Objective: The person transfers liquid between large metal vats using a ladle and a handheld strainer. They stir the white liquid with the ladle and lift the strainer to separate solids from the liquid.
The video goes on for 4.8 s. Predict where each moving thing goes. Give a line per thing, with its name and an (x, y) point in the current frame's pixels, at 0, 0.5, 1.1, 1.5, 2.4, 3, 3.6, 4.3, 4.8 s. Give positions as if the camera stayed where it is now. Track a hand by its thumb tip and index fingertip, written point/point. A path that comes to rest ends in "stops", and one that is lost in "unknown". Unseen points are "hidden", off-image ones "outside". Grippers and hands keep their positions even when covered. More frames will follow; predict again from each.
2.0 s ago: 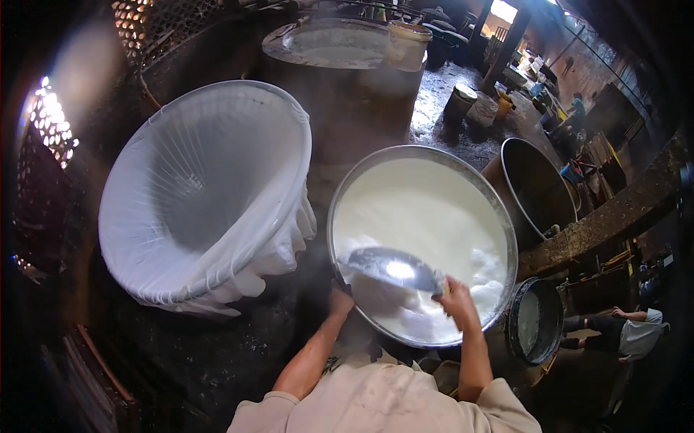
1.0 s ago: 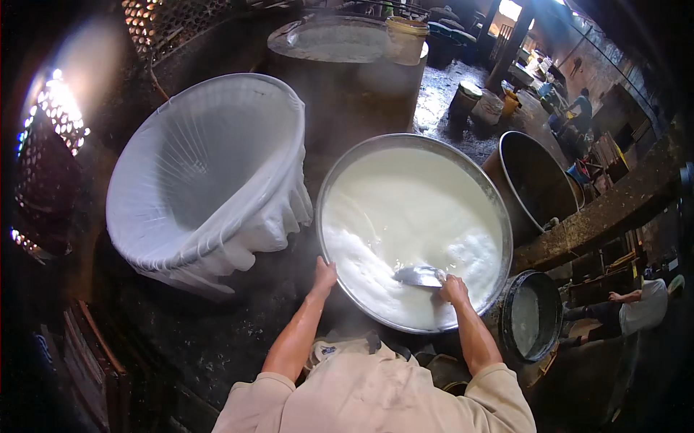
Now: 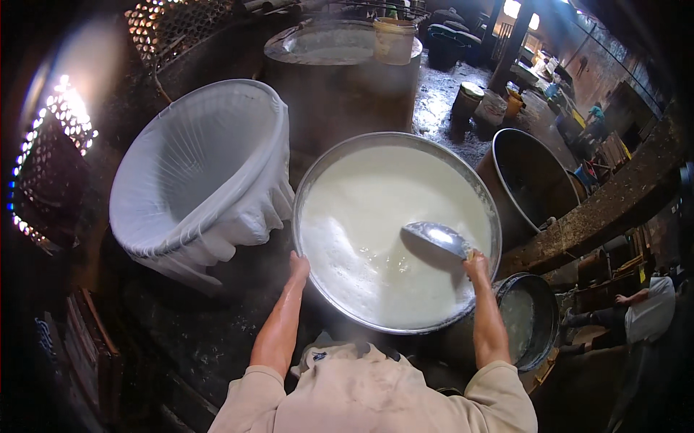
metal ladle with wooden handle: (438, 238) (392, 268) (354, 249) (364, 208) (424, 293) (561, 297) (518, 329) (492, 321) (523, 321)
right hand: (468, 256)/(470, 252) (421, 288)/(423, 285) (390, 279)/(395, 268) (397, 214)/(400, 209) (460, 304)/(462, 295) (554, 338)/(565, 339) (508, 352)/(509, 356) (471, 349)/(472, 350) (516, 360)/(517, 360)

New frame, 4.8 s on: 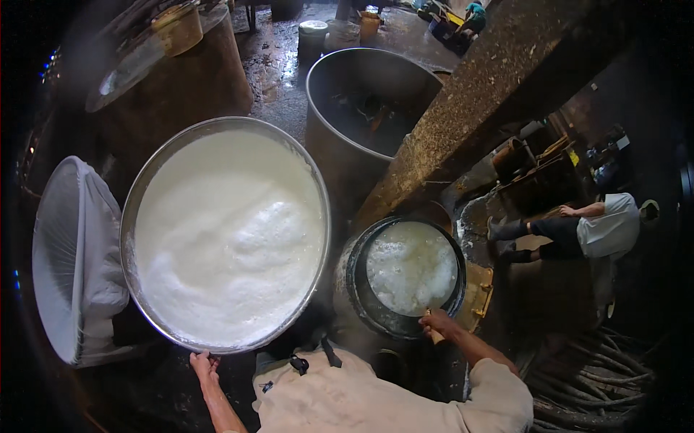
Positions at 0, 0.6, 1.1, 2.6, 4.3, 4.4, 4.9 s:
metal ladle with wooden handle: (412, 270) (293, 252) (219, 255) (405, 271) (251, 262) (230, 261) (218, 255)
left hand: (204, 347)/(202, 345) (183, 326)/(180, 323) (188, 323)/(183, 326) (202, 341)/(202, 343) (181, 324)/(181, 326) (185, 323)/(185, 325) (188, 323)/(188, 327)
right hand: (421, 318)/(424, 316) (316, 313)/(322, 311) (237, 302)/(239, 304) (380, 307)/(379, 308) (279, 317)/(281, 317) (255, 314)/(257, 314) (237, 299)/(238, 300)

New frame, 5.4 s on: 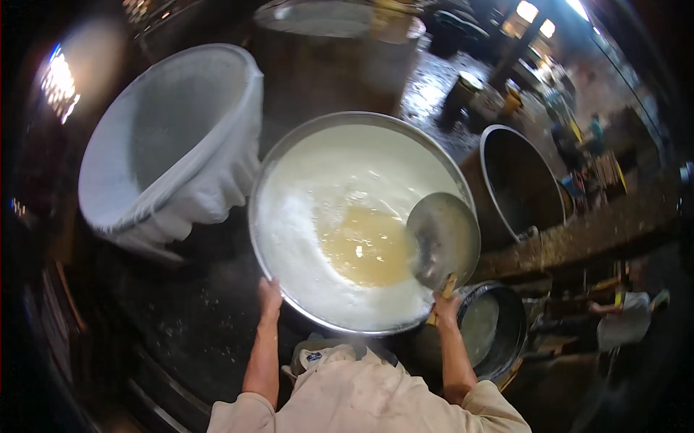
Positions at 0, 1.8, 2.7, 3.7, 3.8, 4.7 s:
metal ladle with wooden handle: (442, 242) (484, 327) (386, 251) (388, 234) (397, 235) (457, 193)
left hand: (275, 275)/(273, 278) (288, 308)/(285, 308) (276, 273)/(273, 274) (281, 269)/(274, 270) (280, 267)/(272, 267) (278, 254)/(271, 247)
right hand: (435, 290)/(438, 291) (477, 370)/(479, 370) (382, 306)/(384, 307) (383, 277)/(386, 277) (395, 277)/(397, 278) (476, 255)/(487, 244)

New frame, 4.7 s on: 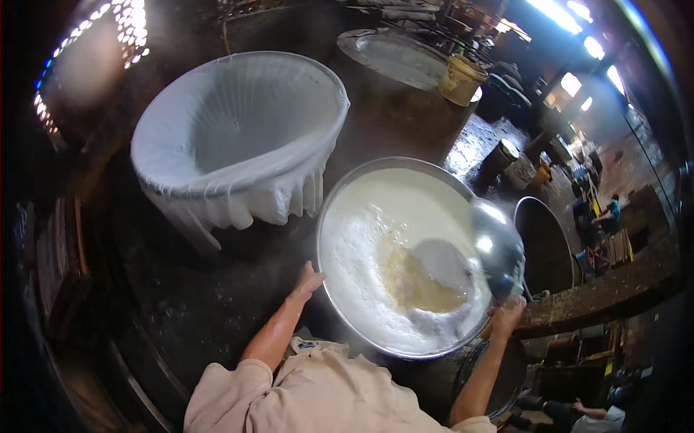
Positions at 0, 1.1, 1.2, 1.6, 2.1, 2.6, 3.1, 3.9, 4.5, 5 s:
metal ladle with wooden handle: (498, 249) (386, 259) (392, 272) (420, 311) (486, 286) (441, 286) (384, 281) (381, 199) (390, 276) (425, 321)
left hand: (326, 269)/(319, 261) (331, 257)/(325, 248) (330, 256)/(324, 247) (321, 251)/(318, 243) (319, 249)/(317, 241) (320, 248)/(316, 239) (323, 252)/(320, 247) (329, 258)/(325, 250) (328, 256)/(322, 249) (323, 252)/(317, 245)
right hand: (503, 302)/(513, 294) (407, 275)/(413, 272) (412, 288)/(417, 286) (446, 329)/(449, 325) (504, 318)/(513, 310) (460, 312)/(464, 311) (407, 312)/(409, 310) (413, 222)/(423, 214) (411, 291)/(417, 289) (456, 337)/(461, 331)

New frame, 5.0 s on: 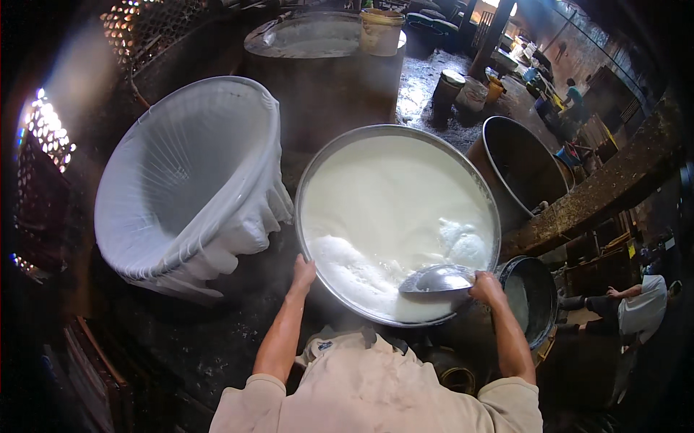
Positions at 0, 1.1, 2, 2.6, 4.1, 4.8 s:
metal ladle with wooden handle: (438, 279) (412, 249) (353, 210) (370, 235) (438, 232) (374, 266)
right hand: (474, 283)/(476, 275) (444, 266)/(445, 263) (397, 235)/(400, 223) (402, 241)/(406, 236) (473, 251)/(473, 247) (409, 289)/(410, 283)

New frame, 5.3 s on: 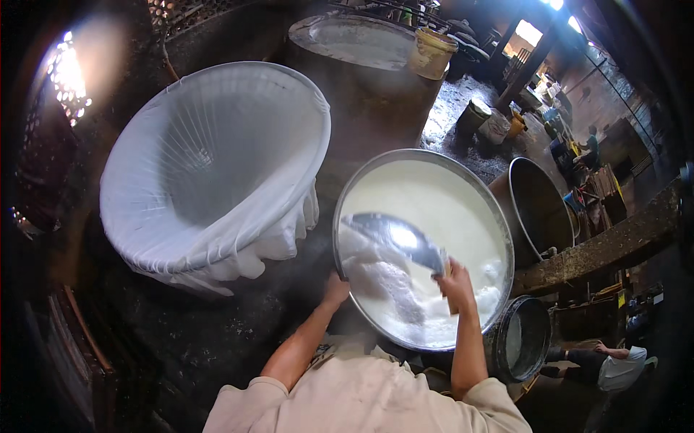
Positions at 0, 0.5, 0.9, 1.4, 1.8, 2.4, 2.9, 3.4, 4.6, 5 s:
metal ladle with wooden handle: (397, 237) (399, 241) (420, 287) (463, 311) (497, 255) (428, 278) (388, 290) (396, 213) (464, 312) (498, 270)
left hand: (348, 276)/(340, 269) (348, 274)/(340, 268) (346, 272)/(337, 268) (338, 271)/(328, 264) (337, 269)/(329, 265) (337, 270)/(329, 265) (342, 275)/(338, 272) (352, 274)/(340, 265) (337, 271)/(330, 267) (335, 268)/(330, 267)
right hand: (436, 273)/(438, 263) (429, 253)/(432, 251) (444, 297)/(446, 294) (500, 321)/(502, 311) (518, 283)/(524, 276) (452, 300)/(454, 296) (422, 318)/(424, 314) (432, 239)/(437, 229) (497, 323)/(499, 314) (523, 297)/(526, 284)

